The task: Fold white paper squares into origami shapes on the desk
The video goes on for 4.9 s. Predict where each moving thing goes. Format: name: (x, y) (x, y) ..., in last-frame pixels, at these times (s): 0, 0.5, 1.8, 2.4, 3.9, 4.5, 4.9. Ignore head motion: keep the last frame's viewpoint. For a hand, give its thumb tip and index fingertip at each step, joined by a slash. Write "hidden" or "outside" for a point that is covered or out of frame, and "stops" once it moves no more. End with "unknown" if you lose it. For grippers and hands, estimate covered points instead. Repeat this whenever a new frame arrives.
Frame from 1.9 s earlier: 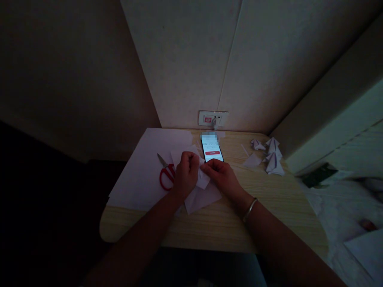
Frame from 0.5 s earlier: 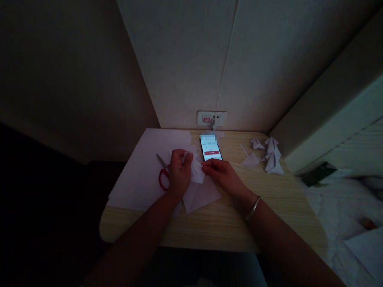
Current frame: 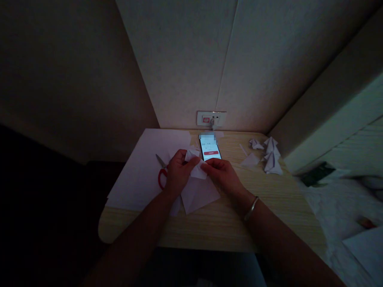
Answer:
white origami piece with folded flaps: (196, 164) (198, 167) (204, 177) (206, 179) (207, 181) stops
left hand: (199, 158)/(193, 158) (195, 156)/(197, 157) (204, 166)/(205, 166) (205, 168)/(206, 166) (205, 170)/(207, 168) (206, 171)/(207, 171) (207, 170)/(209, 169)
right hand: (202, 166)/(204, 169) (201, 167)/(204, 169) (206, 168)/(209, 169) (209, 167)/(210, 170) (209, 168)/(210, 171) (208, 171)/(211, 174) (209, 172)/(213, 174)

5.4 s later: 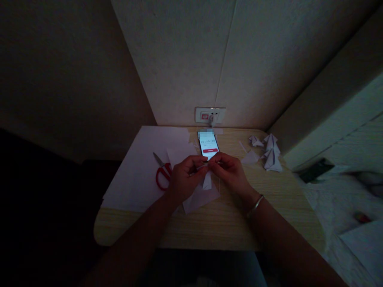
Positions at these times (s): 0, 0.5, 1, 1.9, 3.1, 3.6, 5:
white origami piece with folded flaps: (206, 178) (208, 178) (206, 177) (204, 178) (206, 180) (207, 181) (196, 163)
left hand: (208, 168)/(207, 161) (210, 170)/(207, 160) (208, 167)/(204, 158) (204, 165)/(202, 165) (205, 165)/(203, 165) (208, 167)/(206, 162) (202, 161)/(197, 160)

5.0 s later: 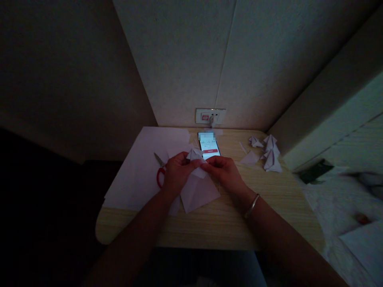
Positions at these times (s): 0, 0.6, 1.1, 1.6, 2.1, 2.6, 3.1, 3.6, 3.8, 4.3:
white origami piece with folded flaps: (196, 163) (193, 161) (194, 160) (203, 155) (203, 151) (204, 151) (203, 149) (204, 148) (206, 148) (205, 151)
left hand: (202, 161)/(198, 160) (196, 155)/(194, 158) (201, 159)/(197, 161) (207, 167)/(199, 158) (203, 162)/(198, 157) (196, 154)/(196, 152) (199, 157)/(193, 152) (198, 156)/(194, 148) (194, 153)/(190, 149) (199, 160)/(196, 151)
right hand: (202, 166)/(204, 167) (204, 171)/(196, 164) (201, 173)/(198, 171) (208, 160)/(210, 163) (208, 161)/(210, 162) (214, 153)/(211, 157) (209, 161)/(208, 156) (213, 159)/(210, 155) (211, 158)/(210, 156) (211, 161)/(213, 155)

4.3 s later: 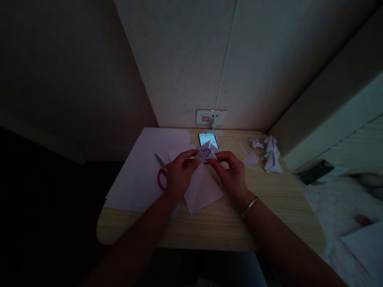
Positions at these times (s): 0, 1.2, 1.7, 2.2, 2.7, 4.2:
white origami piece with folded flaps: (206, 152) (203, 155) (205, 170) (204, 170) (202, 172) (197, 157)
left hand: (199, 161)/(197, 152) (201, 160)/(200, 157) (197, 164)/(200, 162) (202, 159)/(198, 154) (198, 159)/(199, 157) (202, 161)/(197, 163)
right hand: (211, 161)/(214, 156) (206, 161)/(205, 160) (214, 165)/(210, 165) (212, 165)/(208, 167) (210, 165)/(205, 163) (203, 169)/(202, 166)

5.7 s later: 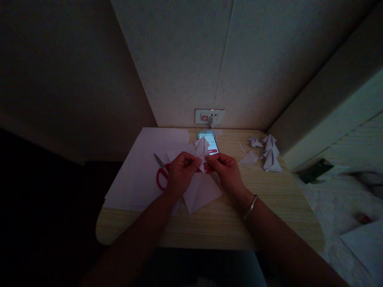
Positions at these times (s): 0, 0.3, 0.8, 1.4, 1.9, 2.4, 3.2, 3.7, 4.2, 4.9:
white origami piece with folded flaps: (202, 154) (198, 154) (201, 150) (201, 151) (205, 149) (205, 148) (205, 146) (199, 157) (201, 160) (202, 159)
left hand: (202, 159)/(196, 162) (198, 157)/(193, 160) (199, 159)/(195, 162) (200, 159)/(192, 160) (200, 158)/(191, 157) (198, 159)/(190, 155) (200, 160)/(190, 151) (194, 155)/(191, 147) (196, 156)/(196, 152) (198, 157)/(195, 153)
right hand: (207, 156)/(207, 163) (208, 157)/(206, 158) (205, 163)/(207, 160) (207, 160)/(210, 153) (211, 157)/(216, 151) (212, 156)/(218, 152) (213, 155)/(219, 156) (205, 163)/(200, 157) (202, 165)/(203, 167) (203, 164)/(204, 167)

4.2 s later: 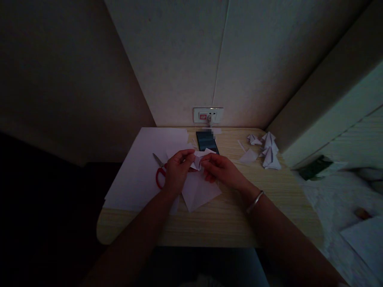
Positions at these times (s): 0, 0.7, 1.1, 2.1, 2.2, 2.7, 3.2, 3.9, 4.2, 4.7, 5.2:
left hand: (195, 155)/(194, 151) (196, 156)/(194, 152) (197, 158)/(195, 153) (198, 162)/(200, 156) (198, 163)/(200, 156) (196, 162)/(199, 156) (196, 162)/(199, 156) (197, 158)/(197, 159) (198, 160)/(196, 160) (198, 161)/(195, 163) (199, 162)/(197, 163)
right hand: (201, 163)/(202, 166) (202, 163)/(203, 166) (203, 163)/(203, 167) (205, 164)/(205, 164) (205, 163)/(205, 164) (205, 163)/(204, 164) (205, 162)/(201, 157) (203, 164)/(202, 164) (203, 166)/(199, 165) (204, 168)/(205, 171) (203, 168)/(204, 170)

